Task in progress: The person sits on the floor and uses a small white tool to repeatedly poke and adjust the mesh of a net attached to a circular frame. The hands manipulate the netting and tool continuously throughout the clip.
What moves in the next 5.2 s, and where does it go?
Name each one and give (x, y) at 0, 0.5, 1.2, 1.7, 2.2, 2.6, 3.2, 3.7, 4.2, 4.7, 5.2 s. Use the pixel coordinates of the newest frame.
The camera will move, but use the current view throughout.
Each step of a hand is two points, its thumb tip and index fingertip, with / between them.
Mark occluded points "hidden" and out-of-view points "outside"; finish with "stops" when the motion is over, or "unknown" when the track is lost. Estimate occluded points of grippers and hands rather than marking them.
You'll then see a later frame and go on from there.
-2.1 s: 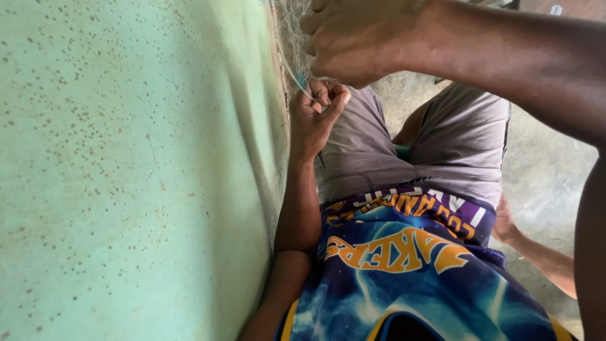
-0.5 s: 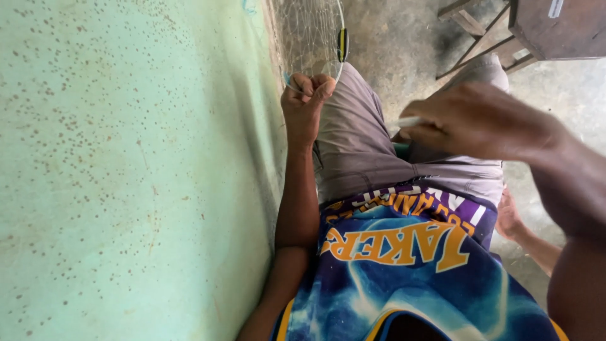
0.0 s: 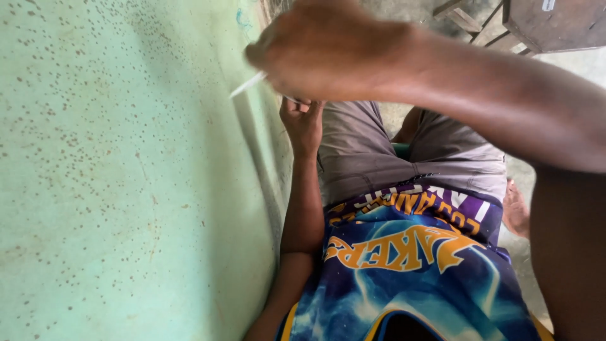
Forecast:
white netting needle: (258, 78) (277, 134) (339, 81) (335, 82) (336, 84) (329, 86) (332, 87) (335, 97) (407, 92) (393, 105) (369, 63)
fishing net with rope and floats: (276, 11) (304, 30) (309, 44) (307, 44) (307, 48) (308, 48) (306, 46) (306, 41) (313, 37) stops
left hand: (323, 92)/(310, 106) (326, 92)/(305, 102) (324, 96)/(307, 101) (329, 97)/(310, 101) (327, 97)/(309, 101) (327, 97)/(308, 101) (329, 97)/(312, 102) (335, 93)/(324, 96) (338, 83)/(316, 93) (327, 85)/(305, 94) (336, 93)/(313, 100)
right hand: (296, 69)/(300, 74) (273, 127)/(283, 135) (341, 75)/(339, 77) (329, 69)/(357, 84) (333, 72)/(352, 81) (342, 74)/(337, 78) (326, 70)/(345, 84) (326, 96)/(321, 83) (416, 72)/(396, 81) (396, 90)/(380, 90) (362, 78)/(351, 91)

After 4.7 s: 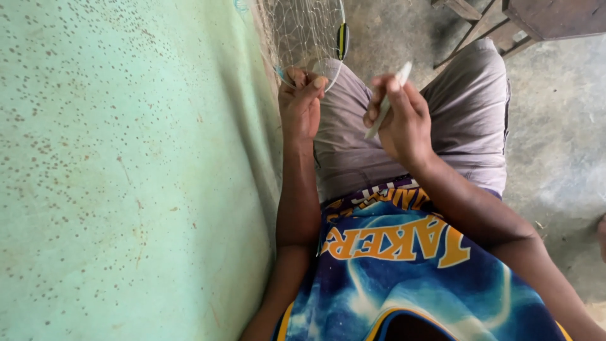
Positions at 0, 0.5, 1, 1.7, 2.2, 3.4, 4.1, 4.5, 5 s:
white netting needle: (389, 99) (363, 56) (366, 72) (360, 103) (395, 102) (326, 164) (355, 78) (335, 76) (333, 86)
fishing net with rope and floats: (303, 33) (304, 33) (305, 37) (307, 39) (309, 47) (316, 41) (305, 39) (299, 46) (301, 50)
left hand: (321, 80)/(299, 90) (330, 89)/(307, 96) (334, 85)/(315, 96) (314, 102)/(309, 106) (312, 100)/(305, 105) (311, 111)/(314, 106) (311, 99)/(300, 98) stops
right hand: (391, 84)/(376, 84) (357, 72)/(345, 86) (359, 60)/(353, 69) (344, 104)/(338, 103) (376, 94)/(367, 96) (315, 165)/(301, 136) (360, 77)/(354, 74) (340, 67)/(333, 68) (335, 74)/(330, 79)

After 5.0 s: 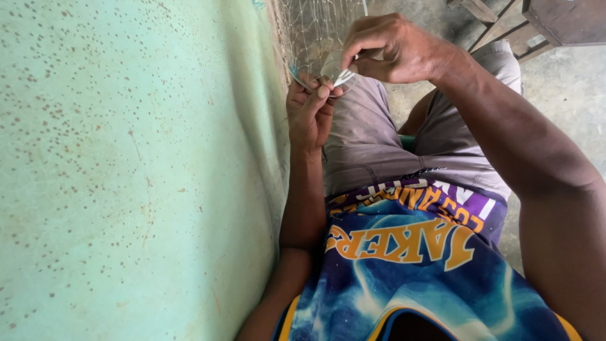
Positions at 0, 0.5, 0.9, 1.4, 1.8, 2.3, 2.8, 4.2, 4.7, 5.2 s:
white netting needle: (347, 76) (335, 92) (421, 118) (359, 66) (354, 73) (349, 75) (340, 76) hidden hidden hidden
fishing net with rope and floats: (316, 36) (320, 27) (317, 34) (319, 32) (319, 35) (321, 28) (325, 22) (322, 33) (316, 35) (321, 24)
left hand: (325, 89)/(317, 86) (324, 86)/(322, 85) (325, 78)/(315, 78) (331, 83)/(319, 81) (331, 83)/(322, 80) (331, 80)/(325, 78) (337, 84)/(334, 74) (336, 80)/(327, 82) (338, 79)/(324, 85) (343, 79)/(327, 86)
right hand: (349, 63)/(344, 68) (331, 101)/(328, 83) (420, 133)/(400, 107) (371, 65)/(371, 57) (355, 71)/(353, 65) (351, 74)/(347, 68) (329, 87)/(338, 60) unknown

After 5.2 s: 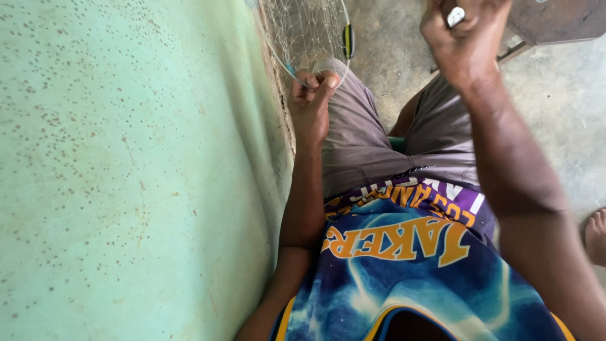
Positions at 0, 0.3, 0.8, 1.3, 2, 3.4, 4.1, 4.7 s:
white netting needle: hidden (394, 71) (426, 78) (442, 68) (440, 68) (391, 53) (367, 60) (366, 29)
fishing net with rope and floats: (306, 33) (325, 27) (364, 2) outside outside outside outside outside
left hand: (330, 84)/(316, 91) (320, 77)/(332, 84) (320, 64)/(325, 57) (336, 70)/(338, 68) (352, 71)/(349, 70) (321, 82)/(320, 74) (346, 87)/(340, 77) (352, 87)/(350, 53)

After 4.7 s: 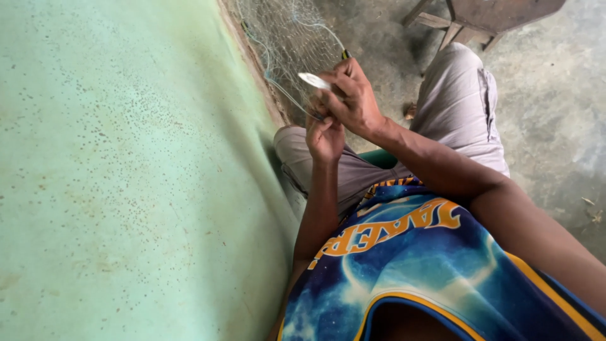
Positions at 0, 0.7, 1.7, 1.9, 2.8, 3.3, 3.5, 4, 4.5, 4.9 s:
white netting needle: (319, 82) (370, 124) (321, 98) (324, 103) (334, 86) (337, 108) (339, 116) (344, 163) stops
fishing net with rope and floats: (295, 49) (294, 75) (282, 76) (285, 71) (286, 81) (286, 88) (288, 91) (295, 102) stops
left hand: (330, 120)/(321, 96) (313, 116)/(306, 110) (311, 117)/(302, 115) (310, 121)/(303, 116) (307, 113)/(300, 113) (301, 114)/(300, 116) (299, 117)/(300, 116) (296, 125)/(305, 125) (298, 129)/(309, 131) (297, 130)/(308, 130)
right hand: (323, 89)/(320, 75) (367, 137)/(366, 126) (324, 98)/(325, 83) (327, 105)/(326, 100) (333, 98)/(334, 84) unknown

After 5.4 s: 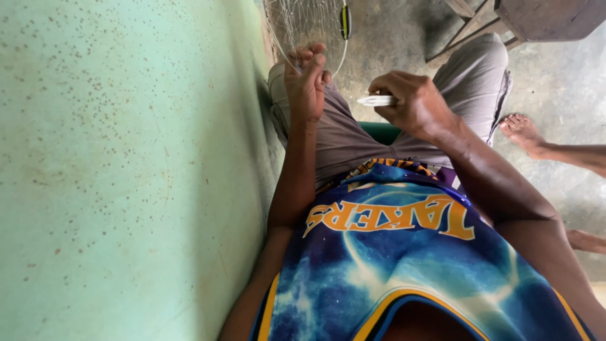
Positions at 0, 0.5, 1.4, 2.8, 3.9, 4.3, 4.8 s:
white netting needle: (381, 100) (377, 85) (330, 29) (333, 39) (407, 6) (407, 18) (404, 23)
fishing net with rope and floats: (306, 23) (305, 19) (305, 11) outside outside outside outside
left hand: (321, 59)/(309, 58) (321, 51)/(308, 55) (328, 53)/(312, 53) (323, 51)/(317, 53) (391, 14)/(371, 12) (386, 17)/(371, 24) (380, 25)/(364, 34)
right hand: (377, 98)/(375, 94) (374, 80)/(375, 77) (337, 38)/(327, 25) (335, 41)/(339, 35) outside (417, 28)/(418, 25) (402, 31)/(409, 26)

